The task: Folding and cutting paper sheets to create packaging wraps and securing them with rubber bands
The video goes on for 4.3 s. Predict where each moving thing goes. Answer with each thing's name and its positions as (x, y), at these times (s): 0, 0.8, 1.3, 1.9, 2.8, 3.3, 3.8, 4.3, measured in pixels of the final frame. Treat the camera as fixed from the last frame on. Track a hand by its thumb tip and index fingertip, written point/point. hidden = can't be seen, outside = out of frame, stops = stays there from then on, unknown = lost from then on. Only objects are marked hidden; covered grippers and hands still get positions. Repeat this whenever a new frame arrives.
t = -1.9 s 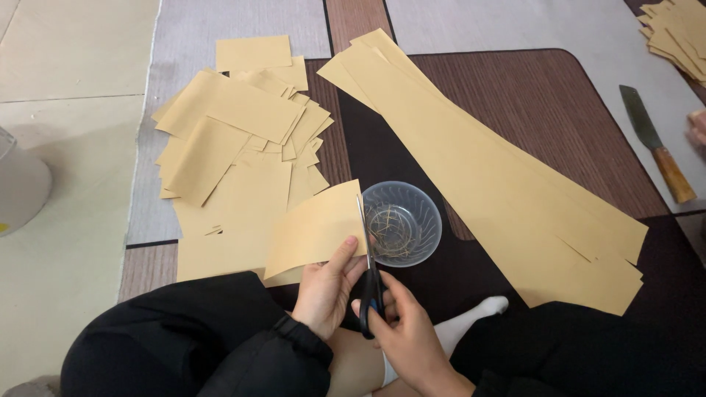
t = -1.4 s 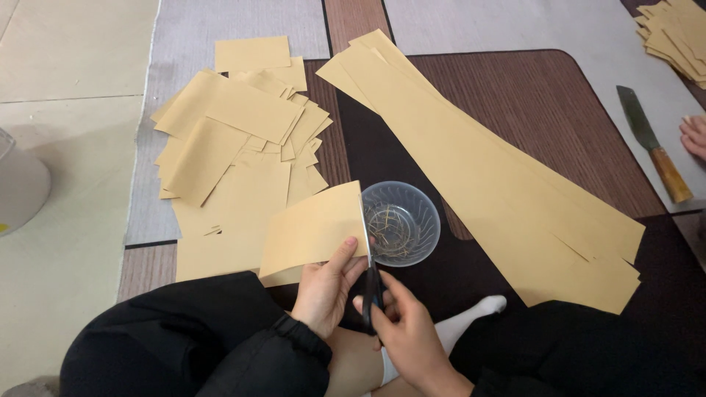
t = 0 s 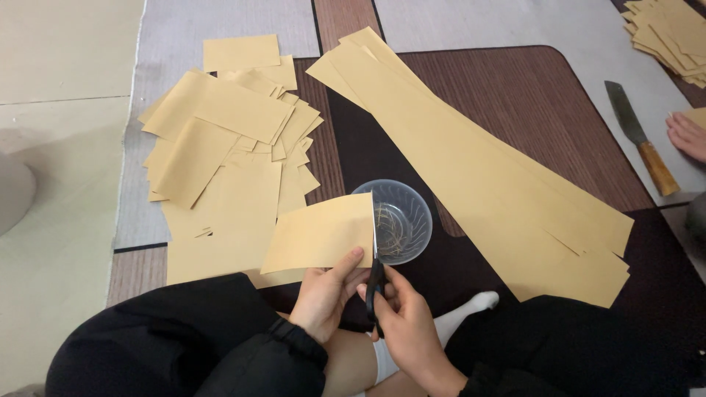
black and blue scissors: (376, 271) (458, 226) (461, 242) (461, 218) stops
folded tan paper sheet: (322, 233) (230, 199) (223, 204) stops
tan paper sheet: (245, 259) (245, 259) (270, 268) (303, 239) (366, 237) (378, 257) (373, 267) (374, 268)
left hand: (354, 254)/(364, 254) (292, 187)/(286, 183) (320, 247)/(323, 235) (279, 215)/(277, 203) (325, 230)/(331, 229) (351, 248)/(351, 237) (346, 245)/(355, 243) (347, 248)/(358, 243)
right hand: (365, 293)/(366, 269) (443, 239)/(436, 242) (438, 257)/(444, 256) (344, 291)/(340, 263) (412, 273)/(389, 269) (408, 240)/(416, 204) (402, 241)/(401, 221) (406, 238)/(403, 222)

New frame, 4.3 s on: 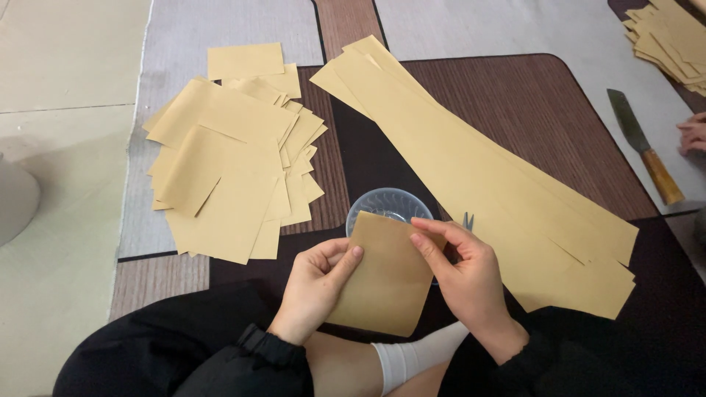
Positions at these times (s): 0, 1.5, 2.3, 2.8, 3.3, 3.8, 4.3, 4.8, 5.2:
tan paper sheet: (385, 273) (420, 250) (370, 294) (373, 280) (352, 272) (363, 281) (381, 271) (386, 239) (360, 207)
left hand: (356, 253)/(366, 249) (358, 278)/(358, 277) (358, 260)/(358, 250) (366, 277)/(363, 272) (342, 262)/(343, 260) (355, 269)/(357, 261) (338, 257)/(339, 257) (332, 241)/(325, 215) (322, 244)/(276, 234)
right hand: (415, 244)/(412, 228) (485, 209)/(482, 209) (370, 279)/(372, 243) (380, 272)/(381, 270) (419, 246)/(421, 244) (380, 270)/(382, 267) (402, 254)/(405, 255) (433, 232)/(432, 226) (435, 225)/(419, 221)

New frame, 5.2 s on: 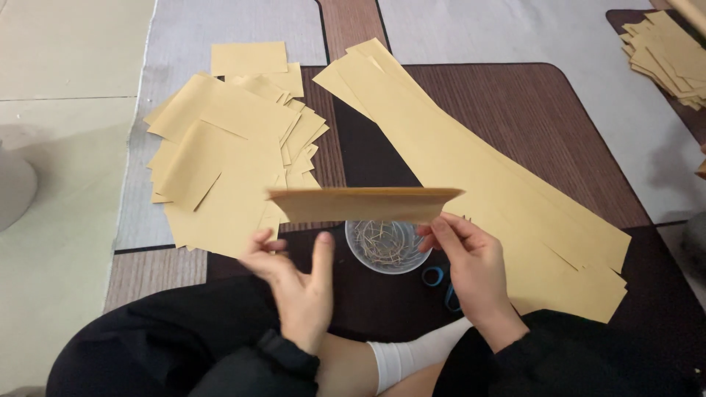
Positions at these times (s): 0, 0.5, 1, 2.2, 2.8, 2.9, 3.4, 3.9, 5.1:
black and blue scissors: (448, 271) (448, 271) (461, 260) (387, 273) (394, 273) (395, 274) (394, 272) (393, 271) (401, 265)
tan paper sheet: (364, 205) (301, 229) (297, 226) (282, 226) (285, 226) (286, 227) (281, 229) (277, 229) (295, 229)
left hand: (326, 242)/(280, 230) (342, 246)/(353, 244) (349, 250)/(349, 243) (335, 244)/(348, 239) (335, 242)/(347, 240) (337, 242)/(348, 240) (333, 242)/(343, 238) (330, 241)/(342, 237) (345, 249)/(354, 247)
right hand: (439, 225)/(423, 221) (418, 250)/(414, 253) (435, 265)/(460, 272) (353, 323)/(367, 274) (355, 326)/(374, 274) (355, 325)/(373, 275) (355, 325)/(367, 278) (356, 321)/(364, 278) (364, 312)/(379, 273)

